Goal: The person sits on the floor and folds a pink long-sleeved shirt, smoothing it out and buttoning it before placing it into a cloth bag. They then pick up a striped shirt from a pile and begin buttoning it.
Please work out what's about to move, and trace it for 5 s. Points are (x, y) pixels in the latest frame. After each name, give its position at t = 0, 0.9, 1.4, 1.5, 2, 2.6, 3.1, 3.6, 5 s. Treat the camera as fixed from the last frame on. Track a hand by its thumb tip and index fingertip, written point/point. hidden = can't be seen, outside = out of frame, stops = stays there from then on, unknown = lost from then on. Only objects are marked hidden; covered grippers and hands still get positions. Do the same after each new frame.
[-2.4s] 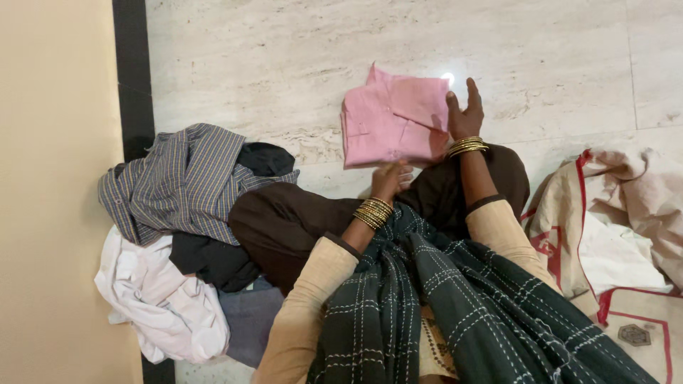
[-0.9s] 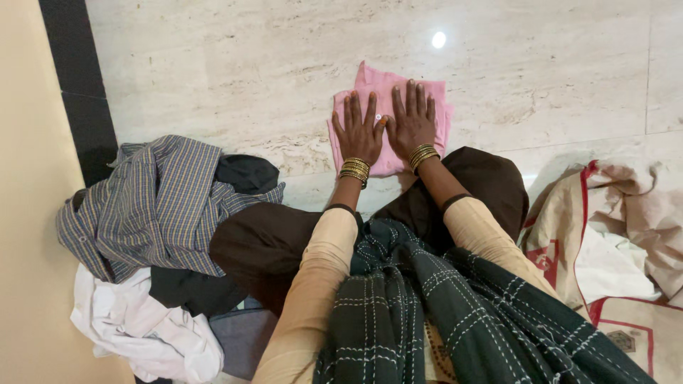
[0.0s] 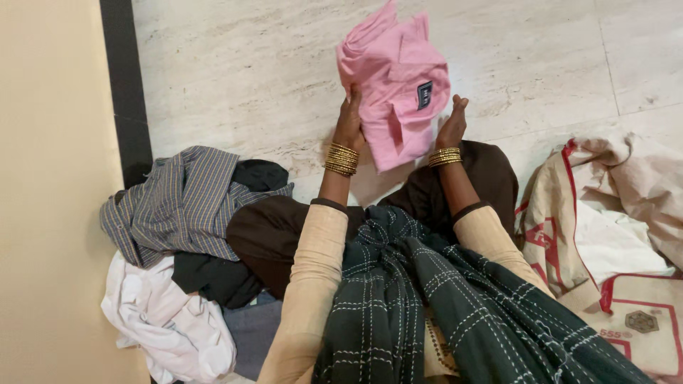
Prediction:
pink shirt: (393, 87) (345, 161) (455, 149) (542, 171) (633, 252) (646, 249) (658, 249) (658, 249) outside
beige cloth bag with red trim: (608, 251) (608, 251) (608, 251) (608, 251) (608, 251) outside (672, 306) (681, 312) outside
left hand: (353, 88)/(366, 82) (333, 167)/(300, 161) (443, 149)/(446, 133) (538, 170)/(540, 161) (587, 271)/(580, 232) (566, 315)/(572, 317) (576, 313)/(589, 316) (565, 329)/(581, 321) (573, 292)/(577, 291)
right hand: (467, 101)/(456, 94) (359, 169)/(382, 137) (507, 186)/(529, 147) (599, 215)/(611, 192) (647, 287)/outside (630, 301)/(643, 284) (594, 309)/(623, 299) (665, 365)/outside (657, 298)/(654, 297)

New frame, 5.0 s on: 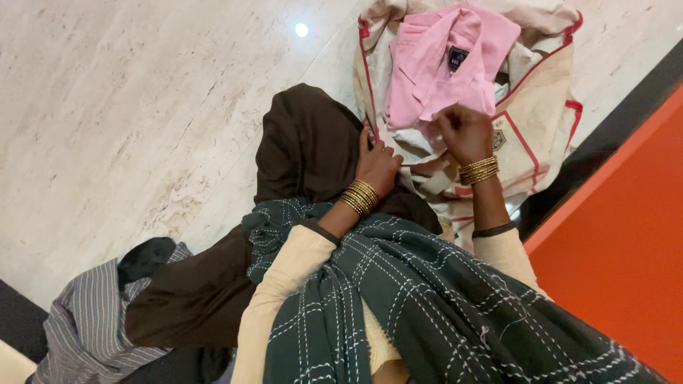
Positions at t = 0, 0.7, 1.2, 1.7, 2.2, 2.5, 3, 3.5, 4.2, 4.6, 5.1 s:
pink shirt: (448, 66) (444, 49) (453, 43) (363, 137) stops
beige cloth bag with red trim: (467, 112) (469, 56) (470, 49) outside (510, 37) (485, 46) (343, 149) stops
grey striped shirt: (94, 320) (94, 320) (94, 320) (94, 320) (94, 320) (94, 320) (94, 320) (94, 320) (127, 335) (172, 195) (164, 191)
black garment: (146, 260) (146, 260) (146, 260) (146, 260) (146, 260) (146, 260) (146, 260) (146, 260) (146, 260) outside outside
left hand: (392, 168)/(396, 164) (397, 119)/(374, 73) (386, 63)/(401, 28) (378, 53)/(384, 2) (379, 72)/(376, 31) (374, 77)/(367, 39) (400, 110)/(382, 82) outside (169, 271)/(159, 263) (129, 349)/(120, 352) (213, 346)/(206, 339)
right hand: (440, 120)/(442, 120) (418, 77)/(446, 42) (456, 57)/(478, 34) outside (580, 1)/outside (429, 140)/(443, 135) (389, 87)/(387, 70) outside (143, 251)/(146, 252) (209, 103)/(196, 105) (203, 114)/(196, 106)

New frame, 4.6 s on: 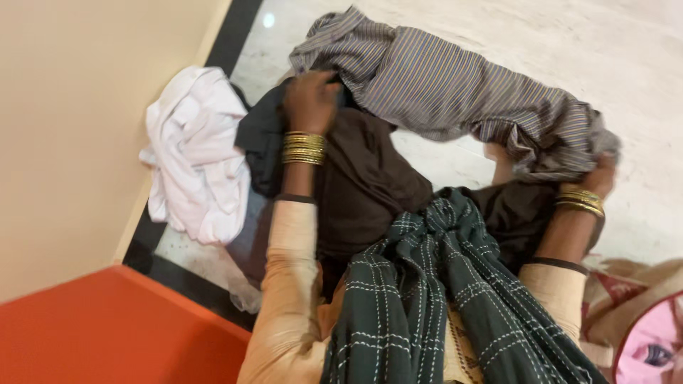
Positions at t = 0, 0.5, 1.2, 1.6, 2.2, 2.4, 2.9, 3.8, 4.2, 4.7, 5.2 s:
grey striped shirt: (454, 91) (461, 84) (524, 127) (526, 153) (545, 144) (532, 130) (527, 155) (524, 151) (548, 159) (536, 150) (504, 151)
black garment: (267, 133) (265, 156) (350, 177) stops
left hand: (332, 89)/(328, 80) (293, 148)/(296, 138) (424, 115)/(425, 82) (460, 98)/(470, 83) (469, 136)/(468, 115) (468, 103)/(466, 84) (495, 114)/(500, 89) (533, 118)/(527, 103) (508, 122)/(505, 112) (498, 50)/(492, 55) (486, 72)/(471, 59)
right hand: (607, 148)/(597, 131) (586, 138)/(590, 128) outside outside outside (666, 160)/(679, 153) (489, 189)/(490, 187) (660, 118)/(665, 118) outside outside (667, 153)/(679, 148)

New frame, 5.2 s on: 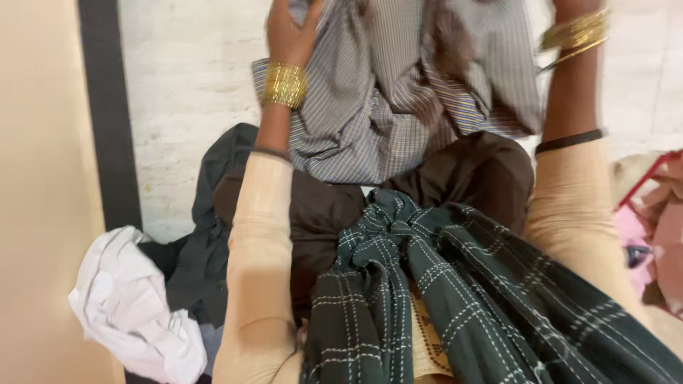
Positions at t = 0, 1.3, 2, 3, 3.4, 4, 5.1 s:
grey striped shirt: (400, 85) (403, 84) (403, 79) (409, 67) (408, 75) (409, 72) (414, 67)
left hand: (317, 29)/(301, 21) (334, 106)/(328, 109) (328, 94)/(323, 105) (285, 88)/(264, 82) (314, 81)/(303, 83) (336, 114)/(333, 115) (348, 75)/(348, 74)
right hand: (533, 12)/(544, 1) (545, 44)/(547, 39) (501, 73)/(513, 65) (435, 99)/(449, 85) (461, 56)/(459, 59) (436, 61)/(431, 50) (434, 75)/(440, 77)

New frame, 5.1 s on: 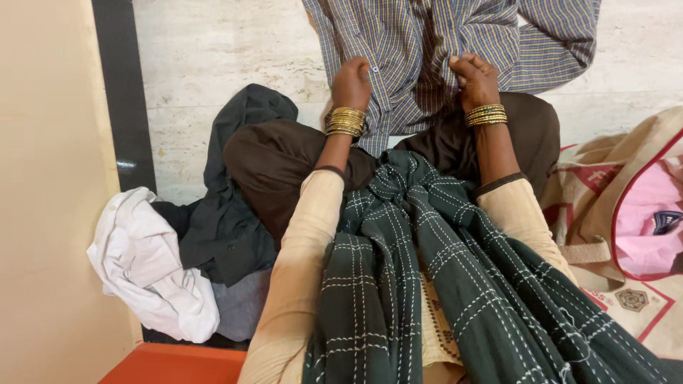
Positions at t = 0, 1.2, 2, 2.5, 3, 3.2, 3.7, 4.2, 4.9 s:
grey striped shirt: (432, 53) (434, 55) (434, 45) (429, 53) (437, 60) (431, 52) (383, 62) (383, 49) (459, 43)
left hand: (364, 65)/(364, 63) (389, 81)/(386, 84) (399, 98)/(395, 95) (399, 106)/(399, 107) (411, 123)/(408, 121) (413, 129)/(409, 128) (387, 136)/(387, 134) (394, 129)/(390, 129) (428, 88)/(430, 82)
right hand: (453, 61)/(460, 63) (459, 62)/(469, 70) (410, 101)/(410, 97) (405, 109)/(407, 103) (422, 85)/(429, 80) (422, 91)/(428, 80) (409, 134)/(409, 130) (404, 130)/(408, 129) (443, 87)/(438, 84)

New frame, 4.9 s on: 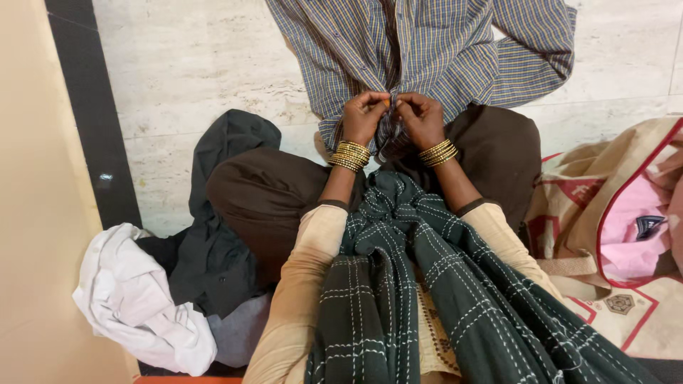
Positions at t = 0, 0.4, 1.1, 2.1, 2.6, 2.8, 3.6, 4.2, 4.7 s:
left hand: (387, 102)/(388, 96) (387, 101)/(388, 97) (386, 99)/(385, 87) (375, 93)/(376, 87) (382, 93)/(379, 93) (382, 97)/(380, 94) (384, 100)/(381, 92) (399, 126)/(398, 116) (374, 91)/(374, 91)
right hand: (399, 101)/(395, 99) (396, 104)/(396, 102) (397, 98)/(396, 97) (406, 82)/(408, 85) (398, 92)/(402, 91) (390, 97)/(396, 94) (388, 105)/(392, 99) (390, 91)/(409, 75) (397, 91)/(403, 95)

